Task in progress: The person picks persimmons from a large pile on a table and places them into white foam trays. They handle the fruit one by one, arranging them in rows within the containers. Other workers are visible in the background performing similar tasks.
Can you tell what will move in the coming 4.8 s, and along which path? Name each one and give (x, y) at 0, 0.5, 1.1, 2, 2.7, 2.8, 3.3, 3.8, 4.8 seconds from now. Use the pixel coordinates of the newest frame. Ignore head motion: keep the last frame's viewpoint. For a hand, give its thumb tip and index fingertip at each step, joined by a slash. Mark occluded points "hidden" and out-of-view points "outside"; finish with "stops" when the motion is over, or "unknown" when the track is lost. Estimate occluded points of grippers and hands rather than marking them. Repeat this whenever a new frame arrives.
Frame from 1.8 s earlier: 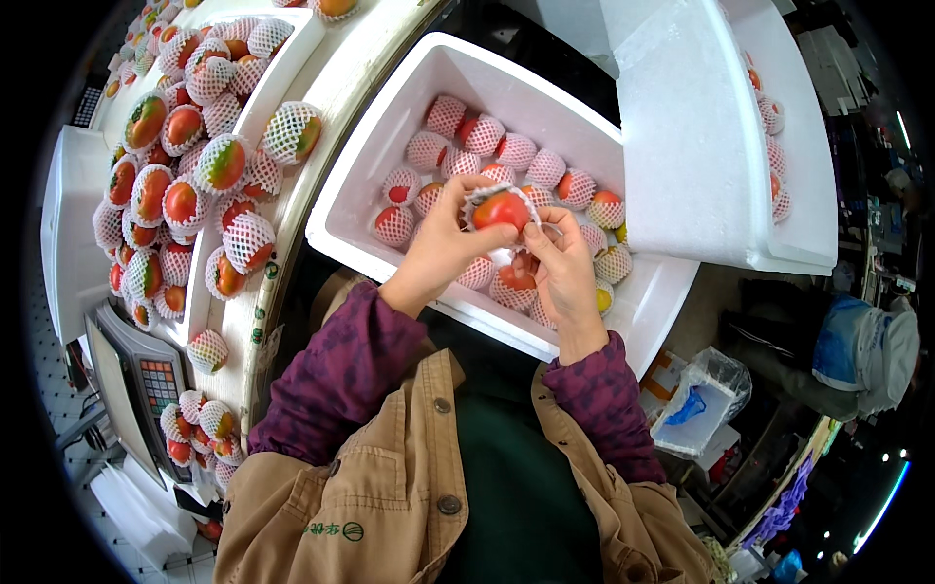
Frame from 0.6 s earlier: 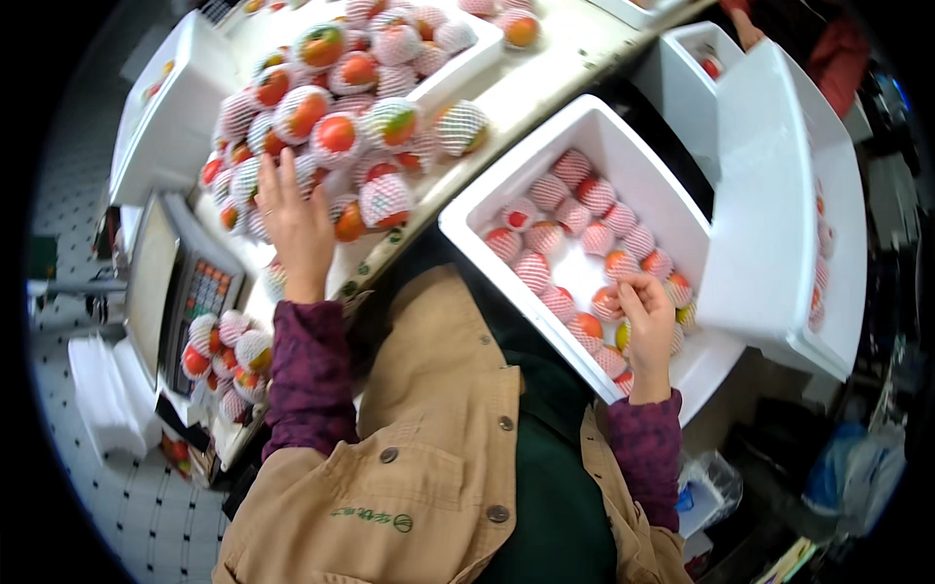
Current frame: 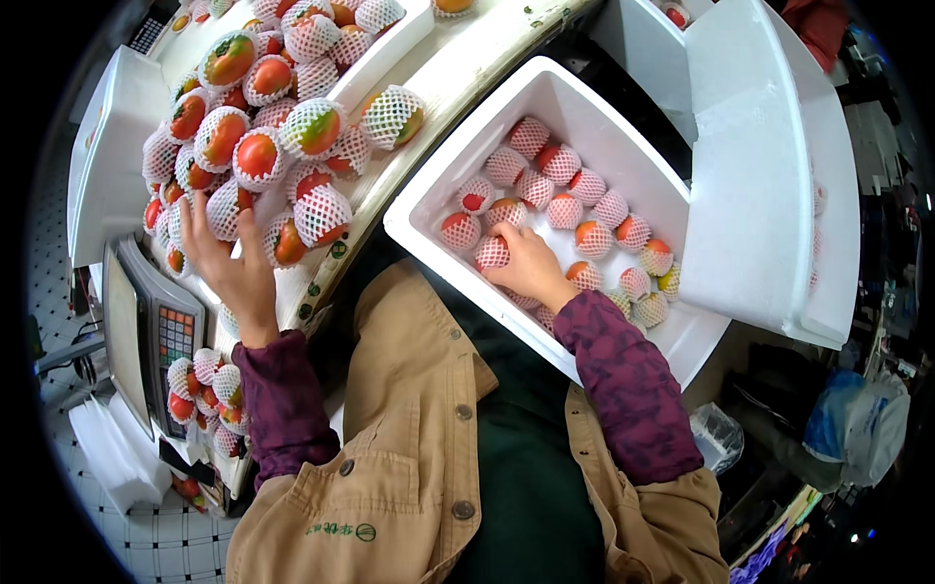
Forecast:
red-green persimmon in white foam net: (495, 251) (504, 246) (609, 242) (600, 256) stops
left hand: (246, 210)/(204, 187) (481, 252)/(490, 207) (595, 259)/(606, 219) (592, 240)/(596, 215) (599, 247)/(594, 212) stops
right hand: (489, 271)/(496, 234) (499, 257)/(509, 225) (612, 247)/(617, 227) (615, 246)/(610, 228) (615, 238)/(608, 227) stops

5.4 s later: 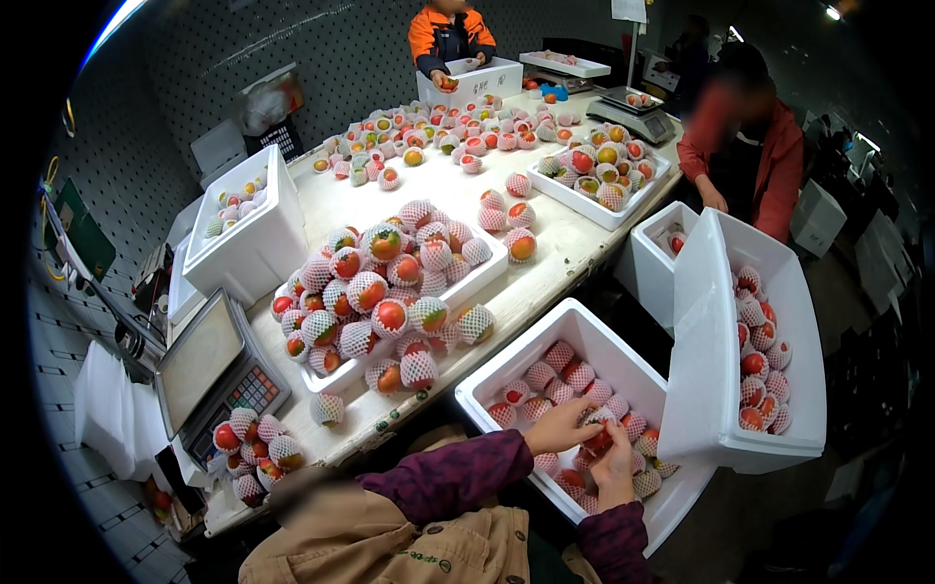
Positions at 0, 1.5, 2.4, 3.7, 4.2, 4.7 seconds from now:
red-green persimmon in white foam net: (598, 432) (576, 434) stops
left hand: (598, 427)/(596, 404) (570, 458)/(585, 414) stops
right hand: (612, 422)/(607, 418) (598, 421)/(573, 425) (590, 422)/(573, 421) stops

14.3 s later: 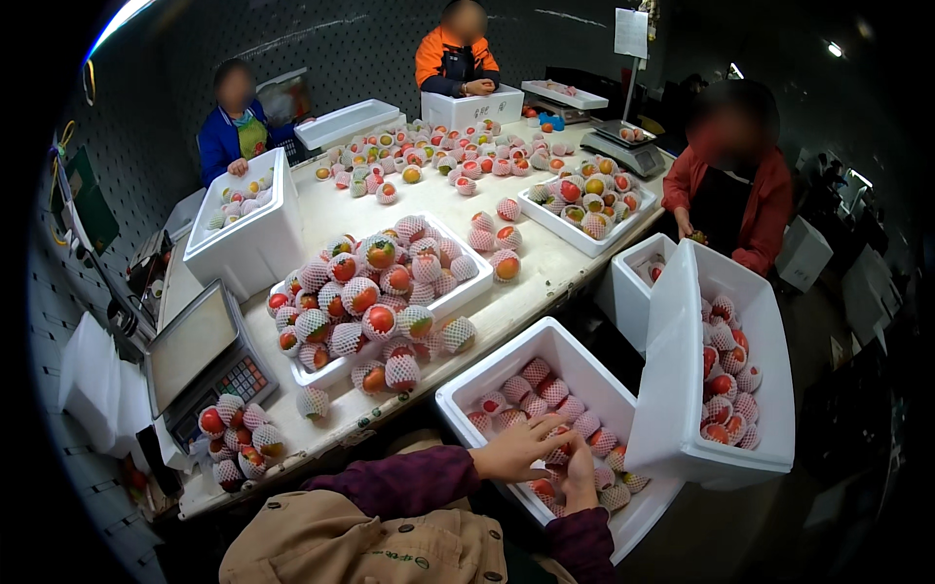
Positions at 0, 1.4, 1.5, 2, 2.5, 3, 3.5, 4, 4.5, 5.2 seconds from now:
left hand: (545, 469)/(575, 429) (550, 434)/(541, 407) (550, 435)/(543, 407) (545, 430)/(545, 413) (544, 428)/(546, 411) (544, 432)/(545, 413) (547, 432)/(541, 420) (543, 430)/(538, 421) (533, 433)/(536, 420) (528, 431)/(540, 411)
right hand: (573, 431)/(559, 427) (562, 431)/(551, 434) (564, 431)/(552, 436) (563, 431)/(555, 434) (562, 432)/(557, 432) (557, 435)/(555, 436) stops

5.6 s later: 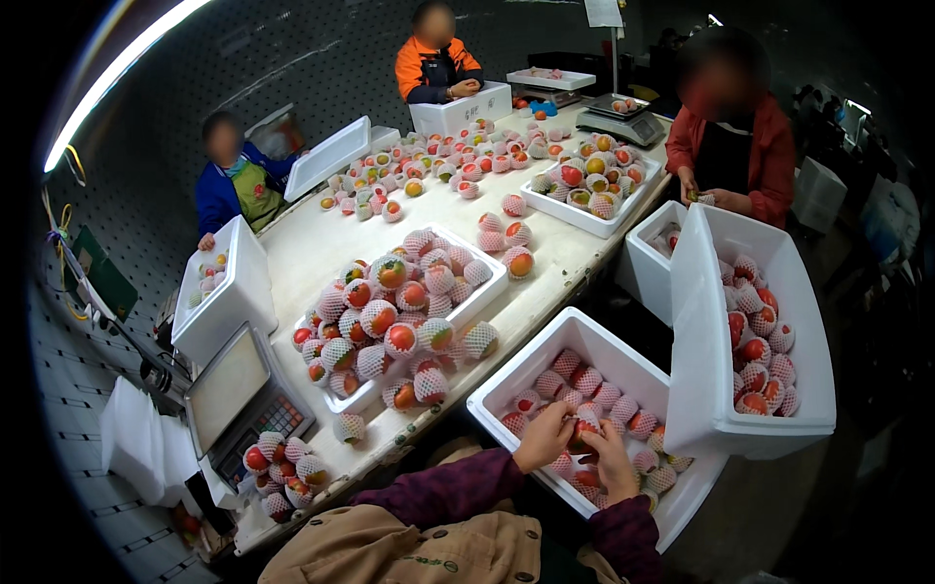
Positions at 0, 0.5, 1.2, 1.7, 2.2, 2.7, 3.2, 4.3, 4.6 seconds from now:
left hand: (571, 421)/(571, 410) (580, 438)/(583, 409) (585, 454)/(592, 411) (584, 449)/(590, 404) (585, 444)/(585, 400) (586, 440)/(583, 417) (577, 424)/(574, 417) (592, 448)/(590, 407) (588, 447)/(589, 406)

